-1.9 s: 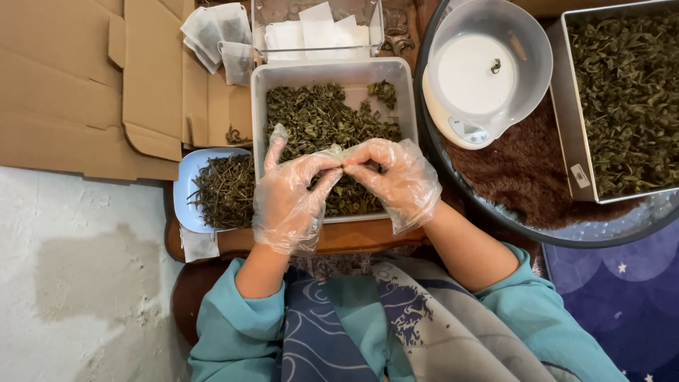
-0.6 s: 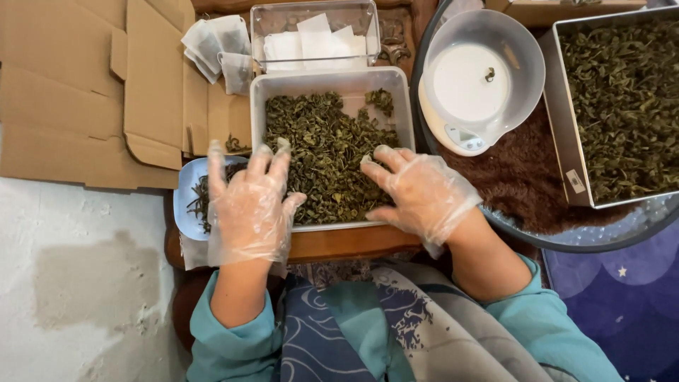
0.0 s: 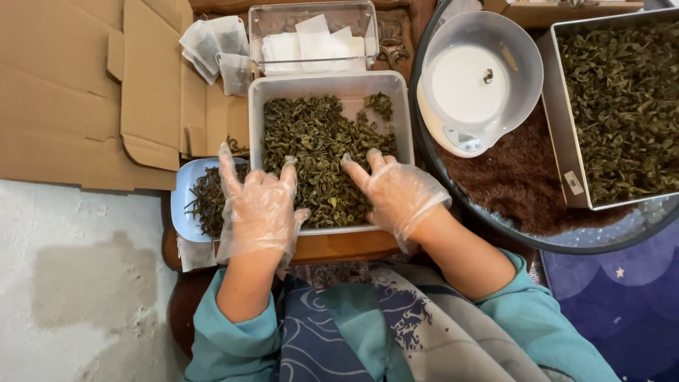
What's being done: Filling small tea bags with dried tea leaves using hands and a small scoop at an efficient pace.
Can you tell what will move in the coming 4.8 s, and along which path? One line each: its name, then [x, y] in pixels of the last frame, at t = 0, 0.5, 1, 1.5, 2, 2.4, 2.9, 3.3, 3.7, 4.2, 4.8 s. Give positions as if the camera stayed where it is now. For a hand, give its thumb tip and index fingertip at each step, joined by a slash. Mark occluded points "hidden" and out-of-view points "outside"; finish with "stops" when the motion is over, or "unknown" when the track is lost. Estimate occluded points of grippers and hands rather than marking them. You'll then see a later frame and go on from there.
thin dried tea stem: hidden hidden hidden hidden hidden hidden hidden hidden [354, 163] [338, 179] [339, 174]
left hand: [305, 214]/[288, 165] [307, 202]/[299, 162] [296, 185]/[290, 147] [310, 177]/[299, 171] [308, 181]/[305, 178] [314, 189]/[307, 175] [318, 177]/[310, 170] [315, 176]/[305, 168] [318, 177]/[307, 169] [342, 183]/[339, 168] [334, 179]/[331, 172]
right hand: [371, 218]/[348, 162] [361, 185]/[351, 146] [368, 146]/[356, 128] [350, 166]/[344, 156] [363, 155]/[358, 153] [355, 190]/[358, 182] [353, 162]/[356, 166] [374, 203]/[370, 194] [357, 168]/[354, 160] [343, 180]/[339, 173] [346, 174]/[339, 164]

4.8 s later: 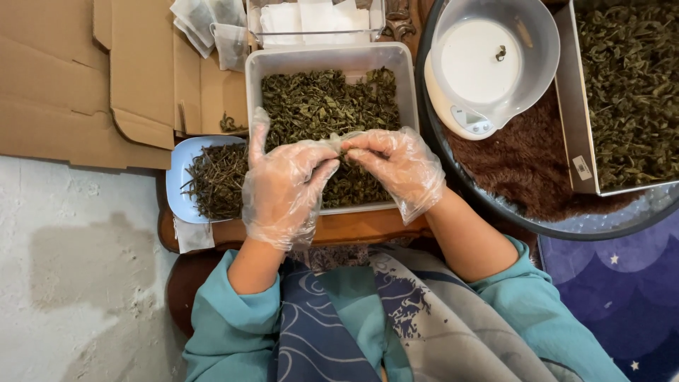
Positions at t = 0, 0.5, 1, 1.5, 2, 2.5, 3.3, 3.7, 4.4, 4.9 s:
thin dried tea stem: [342, 154] [285, 143] hidden hidden hidden hidden hidden hidden hidden hidden
left hand: [337, 159]/[333, 152] [276, 150]/[276, 144] [221, 161]/[192, 139] [302, 142]/[298, 129] [314, 149]/[317, 138] [305, 150]/[296, 134] [324, 162]/[326, 154] [333, 160]/[330, 150] [323, 151]/[324, 148] [329, 157]/[331, 154]
right hand: [348, 154]/[342, 143] [359, 144]/[354, 137] [345, 157]/[345, 146] [361, 155]/[366, 150] [355, 151]/[345, 126] [359, 146]/[366, 140] [359, 152]/[357, 149] [348, 153]/[335, 137] [351, 152]/[348, 137] [336, 168]/[335, 142]

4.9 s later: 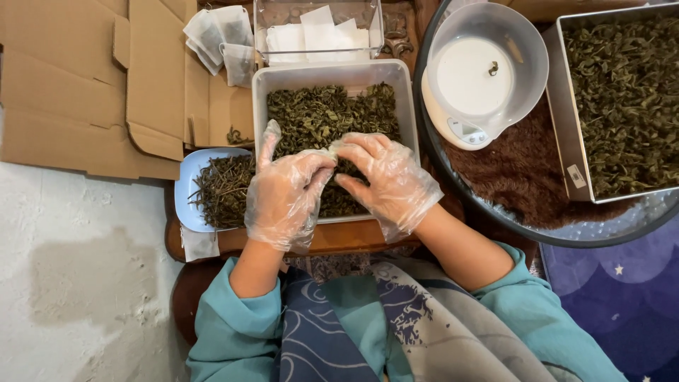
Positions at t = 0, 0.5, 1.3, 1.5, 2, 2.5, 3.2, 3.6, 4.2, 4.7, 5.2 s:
left hand: [331, 168]/[333, 164] [337, 170]/[339, 167] [337, 174]/[332, 171] [337, 173]/[332, 168] [339, 171]/[339, 168] [344, 168]/[343, 166] [336, 170]/[331, 172] [332, 170]/[325, 161] [295, 149]/[290, 144] [287, 99]/[283, 92] [315, 54]/[279, 5]
right hand: [337, 179]/[337, 154] [339, 172]/[338, 165] [337, 174]/[333, 166] [338, 170]/[338, 165] [347, 172]/[348, 169] [341, 169]/[338, 178] [346, 168]/[339, 168] [332, 180]/[326, 153] [347, 176]/[344, 153] [338, 189]/[337, 163] [338, 186]/[332, 161]

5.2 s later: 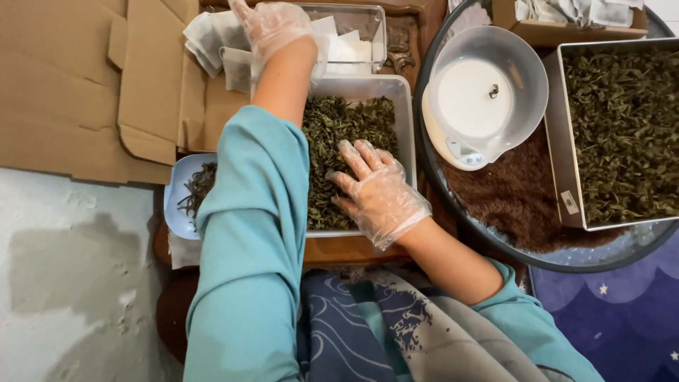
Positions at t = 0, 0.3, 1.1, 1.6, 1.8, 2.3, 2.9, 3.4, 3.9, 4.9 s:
white empty tea bag: hidden hidden [329, 132] [333, 174] [329, 171] [337, 161] [340, 165] [337, 168] stops
left hand: [321, 69]/[290, 21] [291, 68]/[284, 4] [313, 139]/[310, 144] [323, 176]/[322, 183] [326, 177]/[325, 182] [320, 176]/[321, 156] [334, 181]/[330, 175] [327, 181]/[328, 177] [331, 180]/[327, 180] [338, 185]/[336, 180]
right hand: [337, 198]/[332, 173] [337, 197]/[332, 172] [335, 188]/[343, 171] [343, 177]/[351, 143] [350, 173]/[347, 166] [348, 174]/[347, 168] [338, 186]/[330, 179] [329, 188]/[326, 184] [331, 187]/[326, 181] [342, 188]/[336, 179]

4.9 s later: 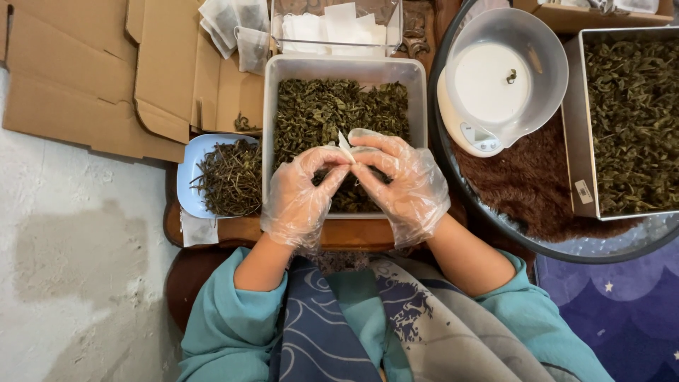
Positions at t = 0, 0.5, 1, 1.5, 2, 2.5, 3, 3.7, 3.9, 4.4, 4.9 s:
left hand: [350, 166]/[348, 161] [347, 166]/[347, 135] [347, 163]/[348, 161] [349, 163]/[350, 162] [349, 163]/[351, 160] [349, 164]/[348, 161] [347, 161]/[351, 157] [353, 166]/[352, 158] [350, 165]/[351, 156] [354, 170]/[352, 164] [352, 165]/[349, 163]

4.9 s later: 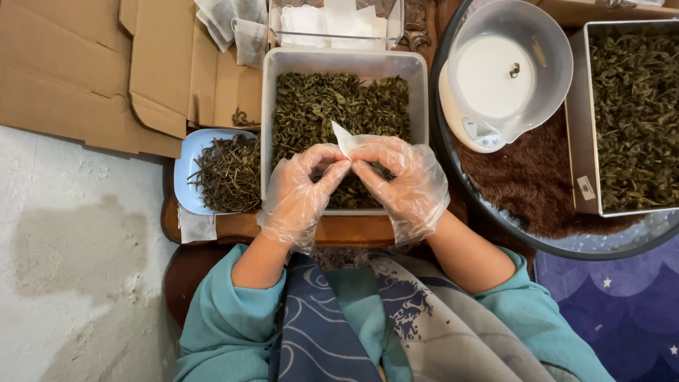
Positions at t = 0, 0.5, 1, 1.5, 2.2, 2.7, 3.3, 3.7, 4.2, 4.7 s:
white empty tea bag: [344, 140] [348, 142] [348, 146] [349, 161] [336, 144] [356, 150] [356, 163] [350, 163] [343, 158] [334, 152]
left hand: [352, 161]/[348, 158] [358, 166]/[352, 157] [353, 166]/[352, 155] [345, 169]/[346, 155] [347, 167]/[348, 158] [352, 179]/[352, 135] [354, 180]/[358, 149] [349, 172]/[354, 160] [344, 165]/[346, 151] [331, 158]/[335, 142]
right hand: [355, 164]/[351, 157] [352, 165]/[353, 162] [350, 165]/[352, 167] [353, 166]/[355, 164] [357, 178]/[353, 169] [355, 168]/[361, 162] [339, 188]/[349, 172] [341, 189]/[348, 171] [366, 173]/[354, 165] [381, 166]/[381, 144]

